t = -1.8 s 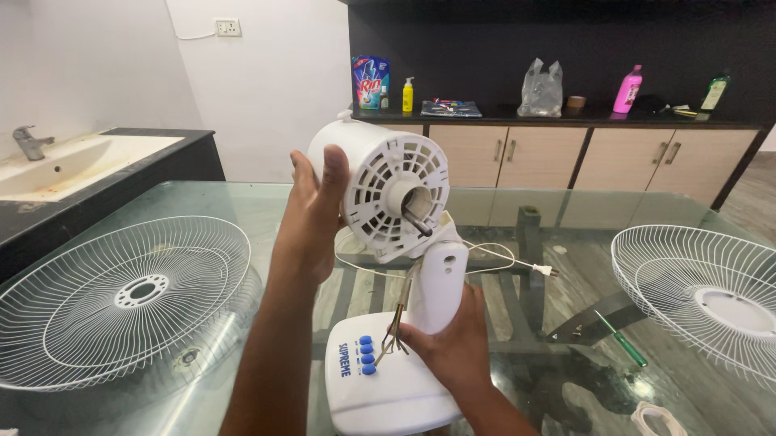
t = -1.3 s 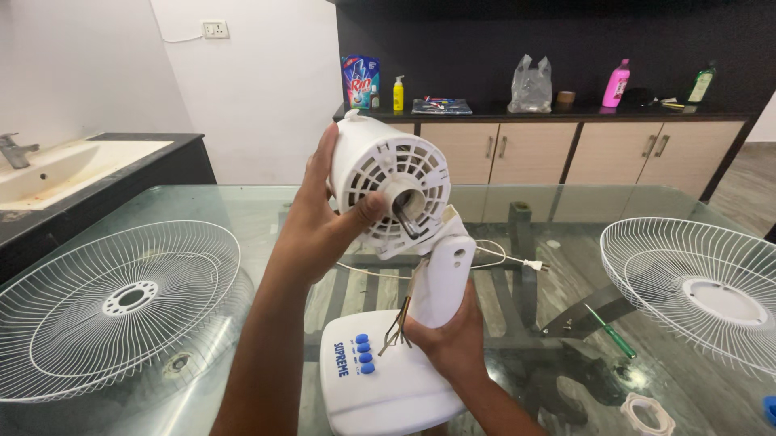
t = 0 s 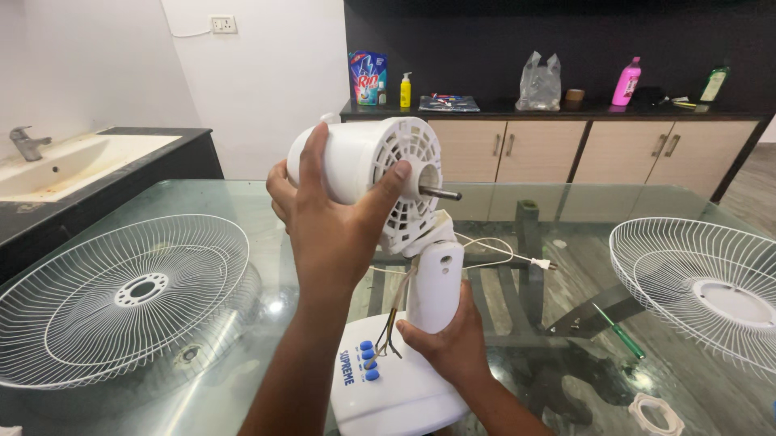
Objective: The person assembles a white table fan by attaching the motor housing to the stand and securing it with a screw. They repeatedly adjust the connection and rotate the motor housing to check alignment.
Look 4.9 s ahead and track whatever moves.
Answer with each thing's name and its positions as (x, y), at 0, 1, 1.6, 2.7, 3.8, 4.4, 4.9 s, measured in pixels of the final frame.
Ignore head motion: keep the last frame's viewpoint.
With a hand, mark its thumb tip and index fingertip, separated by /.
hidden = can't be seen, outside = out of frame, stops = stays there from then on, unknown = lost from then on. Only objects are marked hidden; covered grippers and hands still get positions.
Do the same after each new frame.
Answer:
white fan motor housing: (366, 173) (356, 198) (351, 205) (353, 218) (353, 203) (404, 174) (401, 175)
white fan stand with blue buttons: (412, 354) (420, 337) (420, 339) (435, 343) (438, 340) (420, 341) (419, 337)
small white plastic knob: hidden (468, 211) (459, 211) (465, 210) hidden (475, 259) hidden
left hand: (403, 173)/(321, 132) (326, 251)/(315, 183) (318, 260)/(317, 182) (330, 235)/(282, 212) (411, 291)/(324, 269) (401, 202)/(403, 217) (380, 231)/(352, 221)
right hand: (403, 327)/(438, 287) (426, 238)/(422, 227) (412, 256)/(415, 230) (424, 241)/(422, 236) (428, 259)/(446, 236) (429, 282)/(436, 266) (445, 256)/(435, 258)

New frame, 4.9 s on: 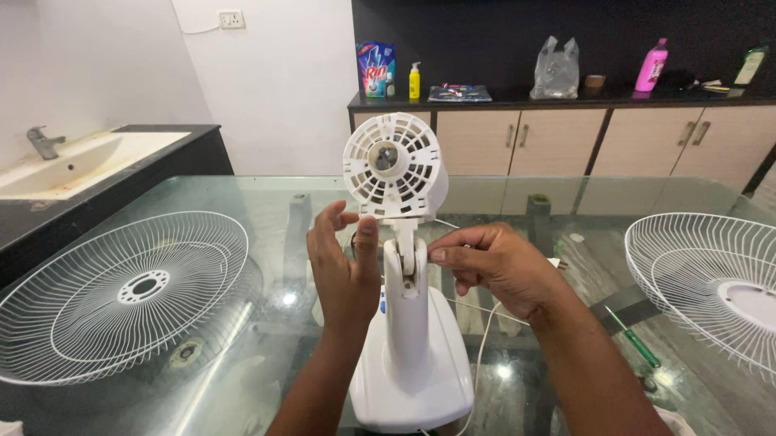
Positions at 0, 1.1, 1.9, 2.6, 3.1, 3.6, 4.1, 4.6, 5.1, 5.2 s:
white fan motor housing: (395, 167) (393, 141) (382, 140) (373, 147) (366, 144) (336, 149) (332, 156) stops
white fan stand with blue buttons: (410, 339) (392, 336) (390, 339) (403, 341) (387, 338) (392, 344) (396, 349) (403, 350) (409, 349) (409, 351)
small white plastic knob: hidden (434, 266) (427, 260) (467, 244) (453, 244) (438, 243) (447, 237) (446, 231) (444, 237) (441, 237)
left hand: (371, 227)/(345, 216) (381, 190)/(347, 133) (360, 194)/(349, 130) (382, 179)/(319, 146) (401, 182)/(308, 161) (406, 182)/(271, 188) (410, 186)/(264, 202) stops
right hand: (439, 254)/(430, 256) (390, 271)/(405, 258) (399, 272)/(400, 253) (442, 262)/(446, 246) (404, 275)/(404, 248) (398, 264)/(418, 249) (414, 259)/(427, 241) (410, 257)/(424, 228) (409, 260)/(423, 241) (407, 259)/(423, 240)

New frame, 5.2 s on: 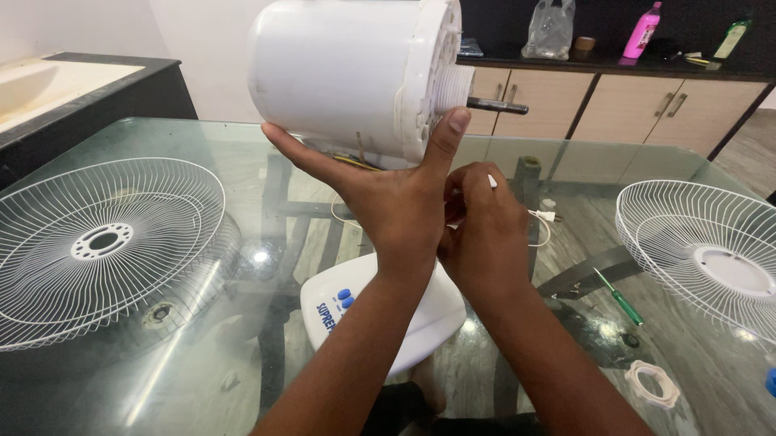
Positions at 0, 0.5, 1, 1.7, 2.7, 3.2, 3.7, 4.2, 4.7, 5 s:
white fan motor housing: (358, 80) (347, 80) (353, 81) (359, 66) (399, 60) (389, 49) (386, 63) (421, 78) (454, 79) (444, 68)
white fan stand with blue buttons: (430, 309) (427, 313) (425, 302) (416, 290) (406, 294) (425, 307) (442, 301) (442, 308) (433, 306) (429, 305)
small white plastic knob: (492, 182) (505, 173) (499, 205) (544, 279) (564, 289) stops
left hand: (456, 126)/(275, 138) (444, 120)/(270, 136) (446, 115)/(274, 133) (426, 106)/(276, 104) (439, 119)/(301, 71) (358, 98)/(339, 29) (268, 90)/(381, 39) (312, 104)/(391, 88) (364, 106)/(436, 84) (359, 110)/(425, 85)
right hand: (429, 211)/(451, 189) (438, 207)/(458, 184) (465, 200)/(471, 199) (515, 287)/(530, 287) (381, 241)/(431, 206) (422, 262)/(435, 211) (457, 268)/(432, 230) (489, 196)/(451, 169) (435, 242)/(457, 152) (445, 234)/(453, 160)

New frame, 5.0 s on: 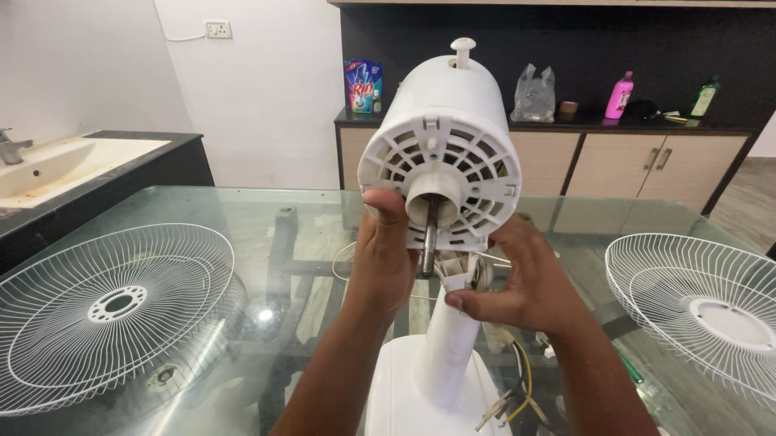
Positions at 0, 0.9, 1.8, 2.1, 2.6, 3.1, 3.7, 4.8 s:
white fan motor housing: (441, 157) (454, 159) (451, 169) (441, 155) (442, 160) (451, 168) (448, 168) (449, 175)
white fan stand with blue buttons: (441, 375) (442, 366) (445, 375) (450, 379) (450, 381) (451, 383) (452, 385) (446, 396)
left hand: (368, 198)/(426, 169) (385, 200)/(438, 179) (384, 194)/(434, 184) (364, 196)/(424, 178) (370, 186)/(431, 179) (386, 177)/(448, 181) (377, 183)/(428, 181) (442, 244)/(431, 209)
right hand: (452, 302)/(456, 231) (447, 304)/(461, 240) (442, 315)/(455, 268) (434, 310)/(440, 267) (432, 309)/(443, 284) (436, 307)/(440, 280) (434, 307)/(435, 278) (411, 322)/(433, 296)

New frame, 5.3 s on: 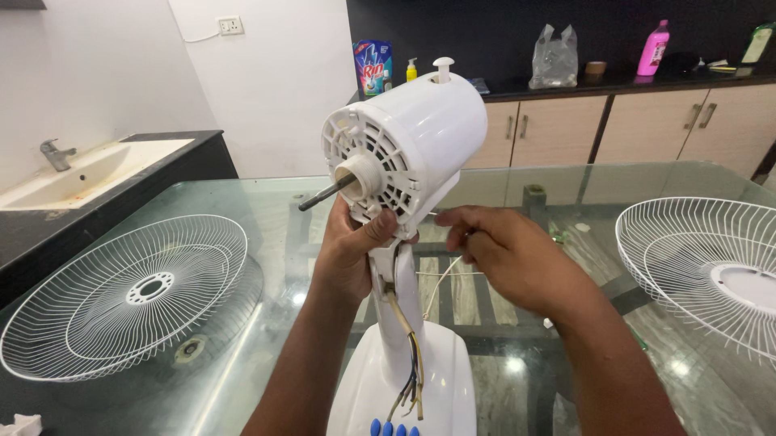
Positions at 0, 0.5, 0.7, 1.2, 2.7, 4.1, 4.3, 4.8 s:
white fan motor housing: (405, 148) (291, 146) (283, 145) (298, 154) (295, 171) (354, 170) (341, 165) (324, 162)
white fan stand with blue buttons: (403, 357) (385, 357) (371, 360) (360, 349) (353, 365) (334, 365) (328, 362) (330, 374)
metal screw: hidden (390, 241) (365, 276) (364, 291) (370, 314) (365, 317) (370, 310) hidden
left hand: (389, 214)/(393, 180) (254, 219)/(294, 189) (242, 228)/(286, 200) (272, 264)/(305, 220) (275, 277)/(307, 237) (276, 245)/(331, 213) (278, 247)/(324, 215) (294, 259)/(306, 210)
right hand: (470, 237)/(442, 226) (394, 240)/(389, 231) (364, 279)/(370, 258) (368, 298)/(393, 286) (372, 320)/(400, 309) (358, 319)/(384, 319) (358, 312)/(379, 310) (371, 306)/(374, 312)

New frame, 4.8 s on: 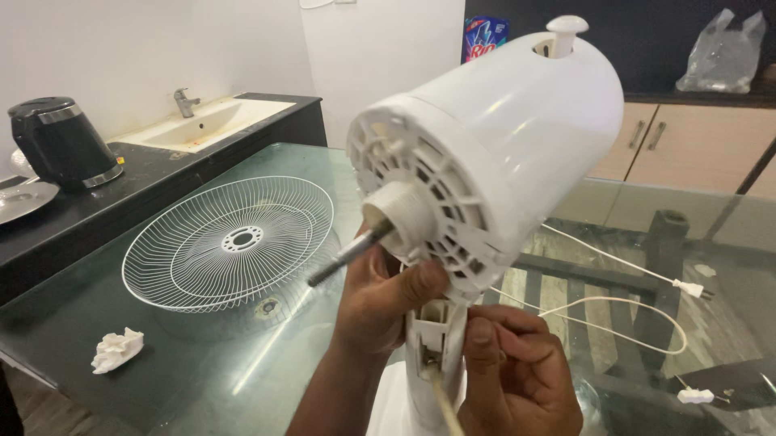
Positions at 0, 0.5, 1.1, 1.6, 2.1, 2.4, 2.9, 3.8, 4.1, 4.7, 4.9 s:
white fan motor housing: (485, 157) (457, 162) (452, 148) (469, 151) (455, 156) (463, 156) (466, 131) (506, 128) (518, 127) (500, 137) (534, 136)
white fan stand with blue buttons: (424, 394) (416, 385) (431, 393) (441, 390) (432, 384) (418, 386) (452, 372) (456, 367) (462, 368) (461, 369) (463, 377)
left hand: (432, 268)/(442, 207) (422, 255)/(429, 182) (457, 232)/(438, 180) (467, 224)/(417, 155) (477, 244)/(484, 208) (471, 243)/(446, 175) (490, 214)/(388, 154) (499, 243)/(415, 153) (509, 247)/(421, 148) (502, 240)/(422, 167) (520, 258)/(441, 151)
right hand: (484, 331)/(484, 337) (422, 369)/(479, 313) (432, 330)/(500, 290) (450, 322)/(506, 274) (451, 320)/(507, 273) (444, 309)/(500, 277) (488, 288)/(503, 250) (497, 289)/(516, 254) (500, 288)/(514, 262) (481, 291)/(509, 255) (495, 298)/(526, 266)

